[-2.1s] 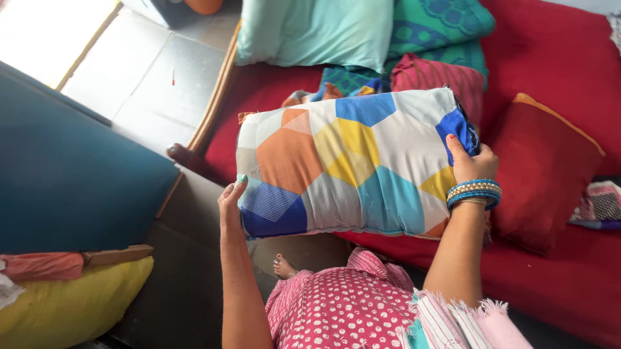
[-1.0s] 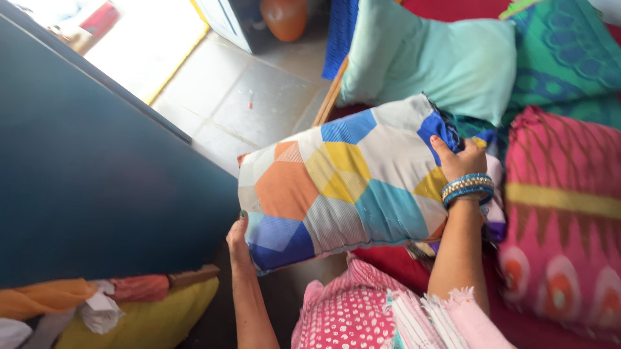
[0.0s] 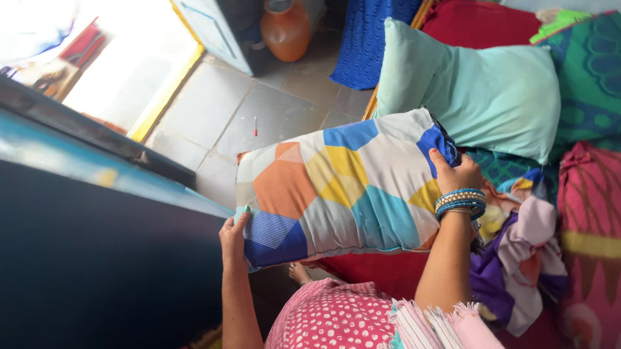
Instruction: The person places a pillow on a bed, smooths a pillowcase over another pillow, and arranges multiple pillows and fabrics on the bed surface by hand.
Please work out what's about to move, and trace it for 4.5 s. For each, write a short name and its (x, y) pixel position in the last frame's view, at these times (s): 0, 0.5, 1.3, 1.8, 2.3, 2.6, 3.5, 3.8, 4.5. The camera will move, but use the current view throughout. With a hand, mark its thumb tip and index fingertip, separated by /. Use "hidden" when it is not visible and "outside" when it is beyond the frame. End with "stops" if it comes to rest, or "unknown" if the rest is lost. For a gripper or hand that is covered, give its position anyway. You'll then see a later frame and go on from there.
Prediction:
hexagon-patterned pillow: (342, 189) (309, 158) (290, 140) (274, 136) (267, 134) (262, 132) (199, 108) (182, 108) (168, 103)
left hand: (246, 209)/(250, 214) (211, 152)/(209, 154) (189, 131)/(191, 137) (189, 160)/(186, 171) (187, 175)/(190, 185) (184, 178)/(191, 189) (116, 150)/(129, 156) (110, 139)/(119, 147) (113, 119)/(112, 129)
right hand: (431, 151)/(450, 158) (390, 137)/(404, 150) (363, 111)/(382, 129) (336, 80)/(359, 93) (312, 58)/(332, 61) (298, 52)/(320, 56) (208, 32)/(232, 30) (183, 35)/(205, 36) (174, 59)/(194, 50)

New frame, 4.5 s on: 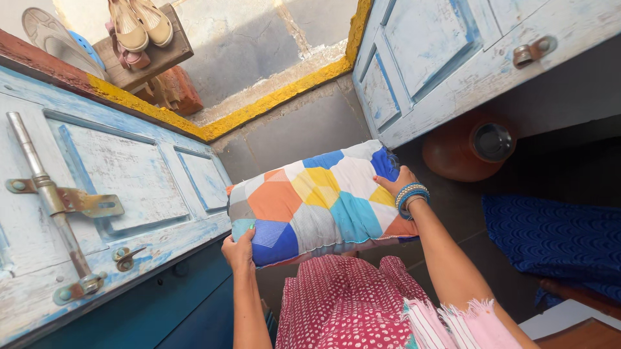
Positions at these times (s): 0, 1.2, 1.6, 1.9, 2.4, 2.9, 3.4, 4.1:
hexagon-patterned pillow: (318, 204) (302, 151) (302, 151) (302, 151) (302, 151) (302, 151) (302, 151) hidden
left hand: (252, 228)/(241, 231) (285, 205)/(274, 193) (307, 203)/(290, 184) (325, 198)/(330, 193) (392, 211)/(392, 216) (484, 307)/(490, 304) outside outside
right hand: (373, 180)/(400, 171) (320, 178)/(323, 167) (313, 191)/(317, 178) (341, 201)/(345, 190) (409, 221)/(416, 213) (491, 302)/(494, 298) outside outside

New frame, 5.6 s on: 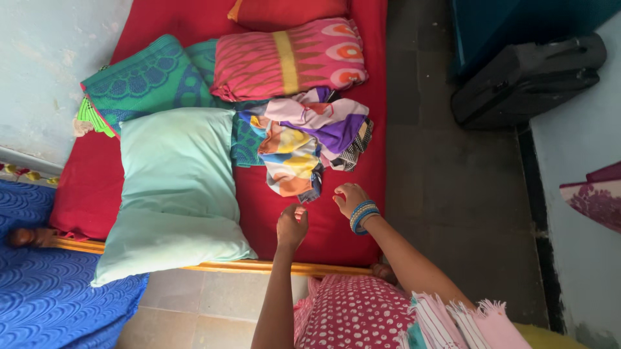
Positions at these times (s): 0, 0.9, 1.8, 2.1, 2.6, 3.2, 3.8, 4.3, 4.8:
mint green pillow: (177, 192) (188, 181) (189, 182) (185, 176) (196, 155) (247, 125) (305, 143) (325, 147) (330, 146)
left hand: (305, 213)/(303, 209) (203, 228)/(158, 251) (172, 224)/(173, 232) (170, 211)/(163, 220) (220, 169)/(204, 181) (340, 172)/(329, 167) (368, 218)/(365, 202) (371, 222)/(357, 213) (406, 194)/(391, 195)
right hand: (335, 197)/(338, 192) (281, 192)/(283, 186) (308, 199)/(313, 192) (312, 196)/(316, 188) (344, 183)/(347, 176) (383, 143)/(386, 131) (343, 179)/(356, 134) (371, 164)/(385, 146) (383, 148)/(391, 132)

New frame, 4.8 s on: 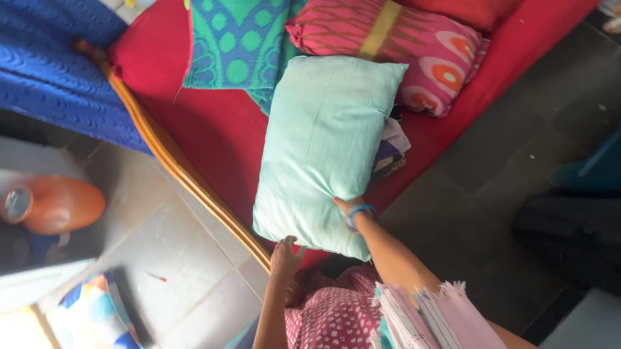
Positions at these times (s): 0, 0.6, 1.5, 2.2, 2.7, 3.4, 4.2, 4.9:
mint green pillow: (322, 155) (400, 115) (481, 11) (445, 1) (437, 10) (438, 12) (435, 18) (441, 15)
purple, pink and black patterned cloth: (390, 148) (390, 148) (390, 148) (383, 117) (370, 105) (305, 69) stops
pink floral pillowcase: hidden hidden hidden hidden outside outside (440, 63) outside
left hand: (304, 248)/(294, 239) (361, 228)/(349, 227) (404, 173)/(371, 177) (394, 142)/(390, 178) (376, 96)/(369, 106) (381, 142)/(380, 156) (384, 129)/(383, 137) (473, 23)/(456, 9)
right hand: (330, 196)/(356, 188) (455, 100)/(475, 94) outside outside outside outside outside outside

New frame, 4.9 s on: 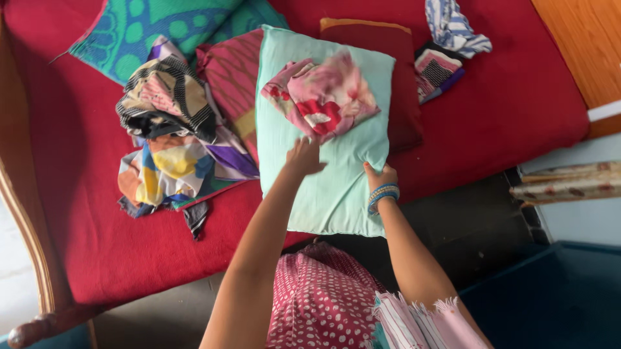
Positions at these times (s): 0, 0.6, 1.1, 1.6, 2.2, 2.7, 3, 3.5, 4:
mint green pillow: (325, 136) (323, 142) (334, 115) stops
pink floral pillowcase: (320, 95) (325, 109) (333, 94) (332, 97) (319, 94) (334, 100) (341, 70) (325, 92) (305, 98)
left hand: (324, 166)/(316, 142) (314, 171)/(308, 149) (312, 154)/(303, 135) (318, 135)/(305, 120) (307, 144)/(296, 133) (296, 105)/(290, 99) (290, 57)/(277, 47) (291, 135)/(256, 127) (306, 134)/(273, 114)
right hand: (367, 163)/(372, 162) (360, 172)/(381, 162) (329, 132)/(338, 113) (312, 100)/(309, 71) (339, 95)/(339, 87) (379, 104)/(384, 96) (399, 67)/(408, 65) (394, 122)/(396, 120) (362, 85)/(375, 80)

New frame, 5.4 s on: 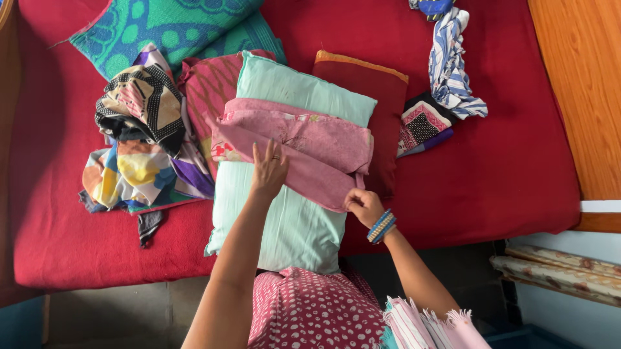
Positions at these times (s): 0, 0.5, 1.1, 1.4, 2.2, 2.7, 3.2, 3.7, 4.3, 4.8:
pink floral pillowcase: (294, 150) (295, 160) (296, 164) (297, 164) (306, 156) (285, 79) (314, 61) (321, 64) (317, 78) (266, 84)
left hand: (282, 166)/(286, 152) (244, 195)/(244, 195) (242, 219)/(248, 214) (254, 214)/(245, 211) (269, 187)/(266, 183) (142, 50)/(124, 44) (315, 148)/(302, 116) (320, 132)/(328, 125) (303, 144)/(305, 139) (157, 134)/(153, 140)
right hand: (349, 202)/(347, 204) (361, 211)/(361, 213) (361, 167)/(360, 166) (362, 139)/(381, 132) (353, 90)/(353, 78) (431, 35)/(437, 20) (357, 138)/(367, 116) (335, 141)/(344, 117) (356, 119)/(383, 95) (364, 62)/(363, 57)

